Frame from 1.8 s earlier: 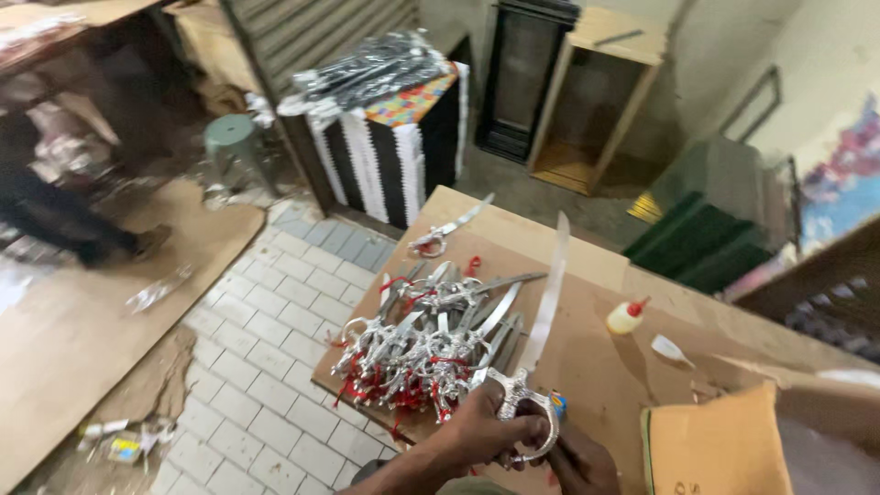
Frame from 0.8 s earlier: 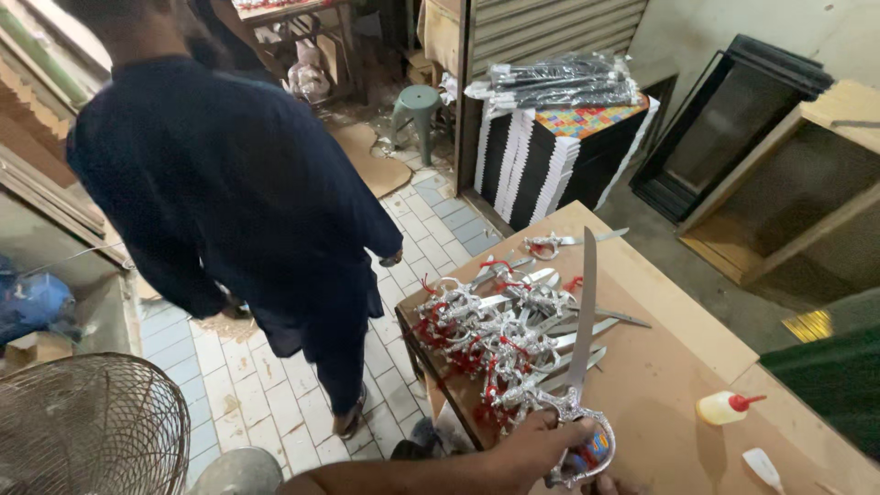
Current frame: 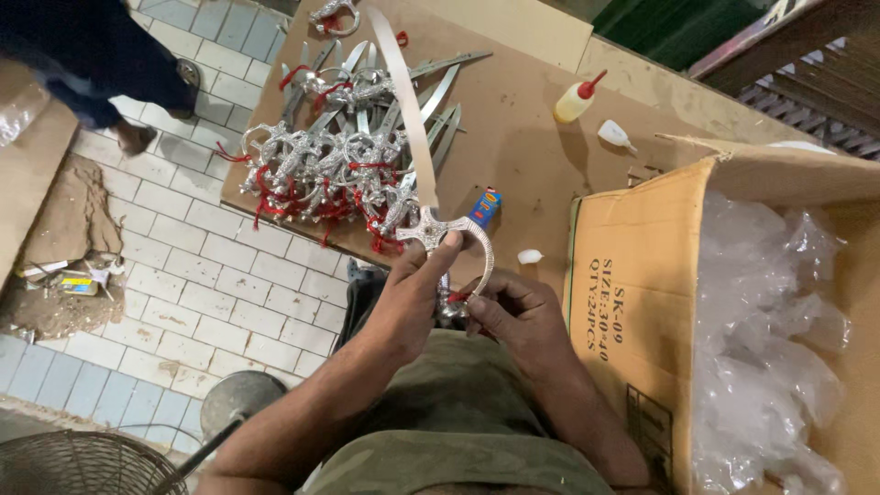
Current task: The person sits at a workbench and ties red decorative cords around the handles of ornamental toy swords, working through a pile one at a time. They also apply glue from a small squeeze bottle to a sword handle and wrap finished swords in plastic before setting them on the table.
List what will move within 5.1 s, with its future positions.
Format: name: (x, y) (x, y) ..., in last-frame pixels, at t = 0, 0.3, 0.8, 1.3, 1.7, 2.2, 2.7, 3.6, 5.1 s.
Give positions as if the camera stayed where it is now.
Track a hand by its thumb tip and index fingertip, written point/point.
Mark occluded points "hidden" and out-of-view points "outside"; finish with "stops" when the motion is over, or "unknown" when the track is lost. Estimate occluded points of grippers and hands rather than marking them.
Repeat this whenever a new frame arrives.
silver toy sword with red cord: (424, 186) (427, 198) (431, 182) (437, 188) (437, 191) (438, 196) (439, 201) (439, 215) (340, 111)
left hand: (447, 239)/(468, 249) (444, 247)/(446, 245) (441, 256)/(434, 253) (455, 248)/(455, 246) (458, 270)/(457, 265) (462, 275)/(465, 269) (466, 286)/(461, 276) (455, 265)/(437, 241) (258, 199)/(263, 151)
right hand: (479, 300)/(471, 299) (469, 270)/(462, 273) (455, 233)/(447, 232) (448, 229)/(439, 231) (449, 246)/(445, 238) (467, 239)/(467, 231) (477, 249)/(477, 242) (467, 262)/(473, 261) (291, 213)/(288, 198)

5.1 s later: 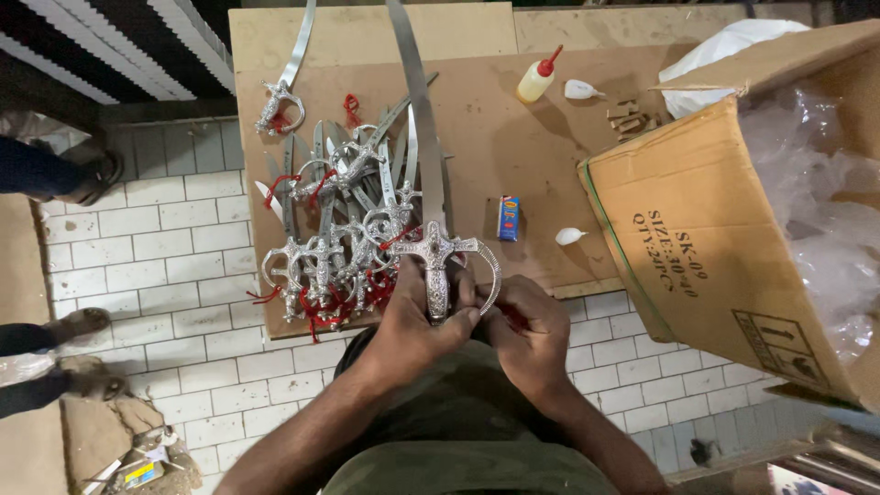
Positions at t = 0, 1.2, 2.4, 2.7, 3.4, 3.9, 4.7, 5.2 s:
silver toy sword with red cord: (433, 193) (439, 233) (519, 164) (519, 164) hidden hidden hidden hidden
silver toy sword with red cord: (378, 135) (378, 135) (378, 135) (378, 135) (378, 135) (378, 135) (345, 171) hidden
silver toy sword with red cord: hidden hidden (427, 157) (467, 171) (475, 164) (475, 164) (441, 149) (423, 145)
silver toy sword with red cord: hidden hidden (437, 210) (478, 204) (507, 175) stops
left hand: (476, 313)/(452, 270) (420, 283)/(414, 271) (436, 204)/(417, 201) (484, 226)/(465, 221) (459, 238)/(441, 220) (424, 226)/(422, 212) (328, 212)/(305, 205) (324, 263)/(286, 231)
right hand: (486, 306)/(481, 295) (472, 270)/(465, 274) (451, 223)/(479, 192) (490, 220)/(516, 182) (537, 212)/(557, 182) (484, 228)/(494, 211) (426, 223)/(446, 200) (418, 219)/(435, 186)

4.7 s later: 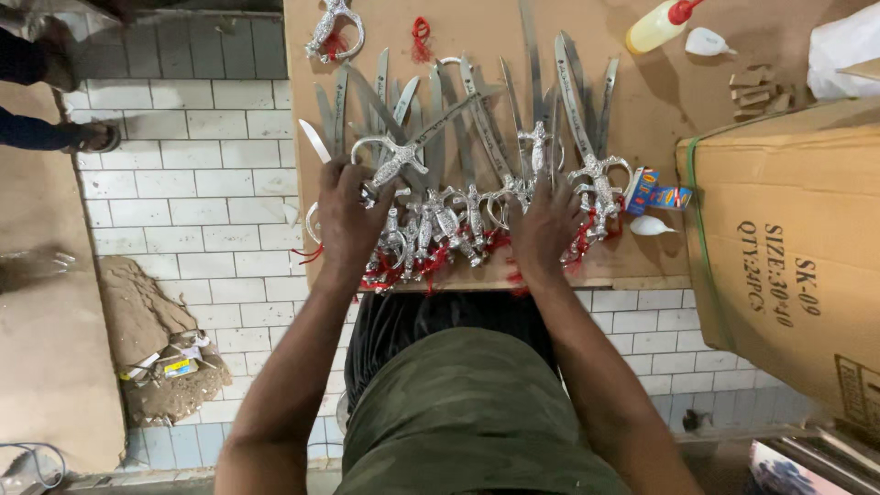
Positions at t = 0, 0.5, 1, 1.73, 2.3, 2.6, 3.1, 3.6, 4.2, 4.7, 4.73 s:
silver toy sword with red cord: (536, 113) (518, 109) hidden hidden hidden hidden hidden hidden hidden hidden hidden
silver toy sword with red cord: hidden hidden hidden (409, 181) (484, 188) (531, 158) (536, 120) stops
silver toy sword with red cord: hidden hidden hidden (328, 168) (334, 179) (352, 179) (484, 183) (494, 163) (508, 143) hidden hidden
left hand: (398, 186)/(373, 175) (385, 240)/(346, 201) (356, 220)/(334, 205) (349, 214)/(330, 197) (347, 227)/(339, 207) (365, 225)/(348, 203) (398, 224)/(385, 197) (353, 226)/(335, 202) (369, 233)/(326, 196) (343, 218)/(327, 194) (339, 216)/(326, 193)
right hand: (502, 203)/(530, 178) (495, 199)/(523, 162) (419, 215)/(450, 169) (450, 231)/(464, 204) (504, 237)/(496, 231) (546, 209)/(547, 202) (471, 227)/(485, 207) (499, 218)/(534, 183) (518, 216)/(535, 185) (394, 269)/(421, 251) (397, 268)/(421, 253)

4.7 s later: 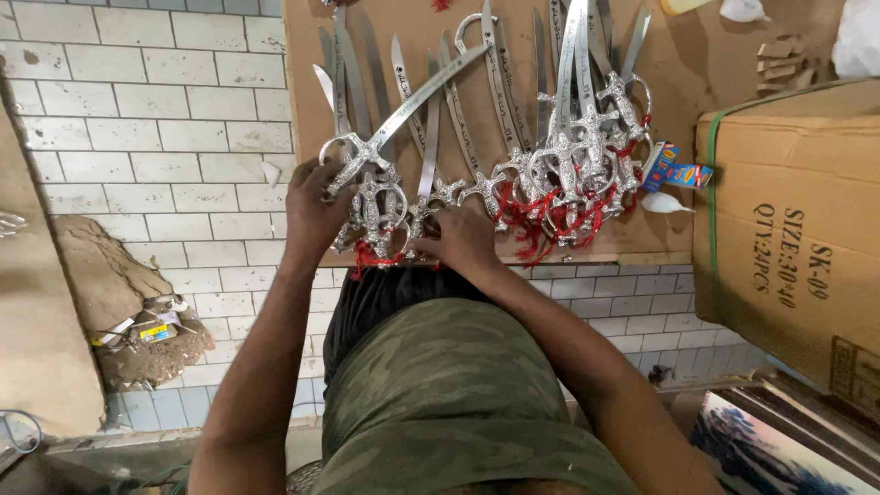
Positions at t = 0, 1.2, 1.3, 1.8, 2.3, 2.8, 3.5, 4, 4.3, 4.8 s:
silver toy sword with red cord: (388, 127) (405, 121) (451, 123) (584, 121) hidden hidden hidden hidden hidden hidden
silver toy sword with red cord: hidden hidden hidden hidden (376, 158) (434, 162) (533, 145) (539, 133) hidden hidden
silver toy sword with red cord: hidden hidden hidden hidden hidden hidden (411, 210) (421, 210) (494, 191) (564, 171)
silver toy sword with red cord: hidden hidden hidden hidden hidden (378, 148) (329, 153) (336, 150) (358, 156) (377, 156)
left hand: (357, 190)/(342, 165) (406, 220)/(388, 183) (450, 236)/(435, 189) (373, 218)/(328, 179) (342, 209)/(324, 190) (352, 207)/(347, 203) (313, 224)/(301, 207) (329, 221)/(312, 208) (351, 223)/(334, 208) (367, 223)/(352, 204)
right hand: (416, 246)/(441, 230) (579, 193)/(586, 189) (501, 215)/(514, 195) (536, 195)/(560, 176) (421, 214)/(440, 193) (433, 226)/(443, 187) (501, 213)/(541, 183) (421, 250)/(427, 195) (492, 239)/(504, 195) (564, 217)/(568, 192)

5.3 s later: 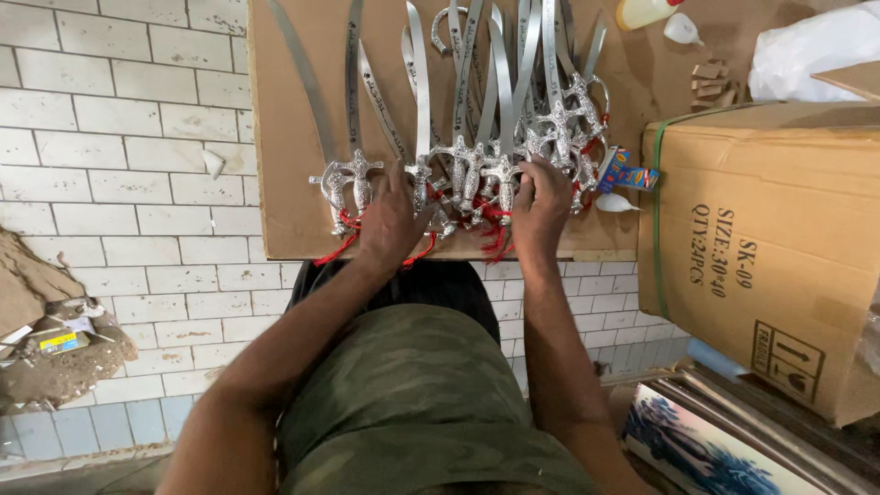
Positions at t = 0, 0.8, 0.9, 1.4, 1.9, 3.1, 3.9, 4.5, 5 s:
silver toy sword with broken guard: (422, 144) (264, 135) (235, 142) (193, 163) (293, 155) (855, 423) outside outside outside
curved silver hand guard piece: (441, 18) (441, 18) (441, 18) (438, 7) (578, 179) (866, 494) outside (879, 433) (827, 403)
silver toy sword with red cord: (506, 138) (507, 116) hidden hidden hidden hidden hidden hidden hidden
left hand: (424, 205)/(395, 156) (373, 240)/(357, 207) (353, 239)/(332, 197) (324, 250)/(298, 198) (431, 299)/(428, 216) (832, 494)/(815, 416) outside (858, 417)/outside (820, 432)/outside
right hand: (525, 178)/(523, 166) (442, 163)/(444, 154) (447, 115)/(451, 101) (411, 3)/outside (577, 222)/(575, 204) outside outside outside (852, 440)/(864, 418)

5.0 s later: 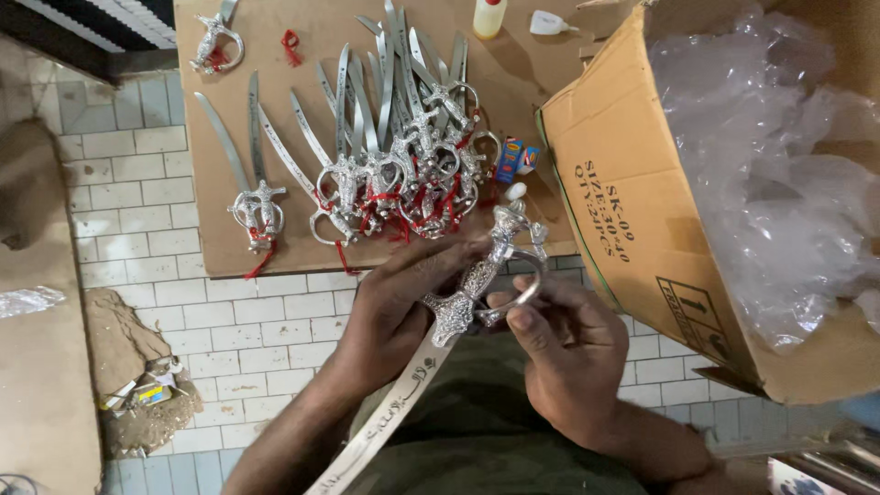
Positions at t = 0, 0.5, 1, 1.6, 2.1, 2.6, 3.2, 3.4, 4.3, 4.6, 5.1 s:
silver toy sword with broken guard: (426, 364) (410, 344) (435, 347) (444, 325) (459, 305) (438, 315) (426, 327) (430, 330) (464, 326) (462, 318) (440, 317)
curved silver hand guard piece: (529, 286) (523, 281) (524, 233) (572, 277) (576, 277) (531, 321) (509, 347) (515, 338) (566, 330) (563, 326) (528, 318)
left hand: (438, 295)/(473, 239) (440, 272)/(441, 246) (429, 302)/(429, 237) (448, 308)/(474, 285) (463, 299)/(487, 265) (459, 331)/(472, 292) (448, 348)/(460, 300) (453, 355)/(457, 285) (468, 357)/(480, 271) (459, 357)/(468, 266) (435, 351)/(442, 264)
right hand: (520, 314)/(532, 284) (516, 302)/(508, 294) (509, 260)/(509, 246) (540, 311)/(553, 305) (538, 305)/(550, 301) (503, 338)/(513, 324) (483, 358)/(495, 342) (487, 362)/(485, 341) (520, 358)/(526, 338) (515, 358)/(525, 342) (497, 363)/(497, 319)

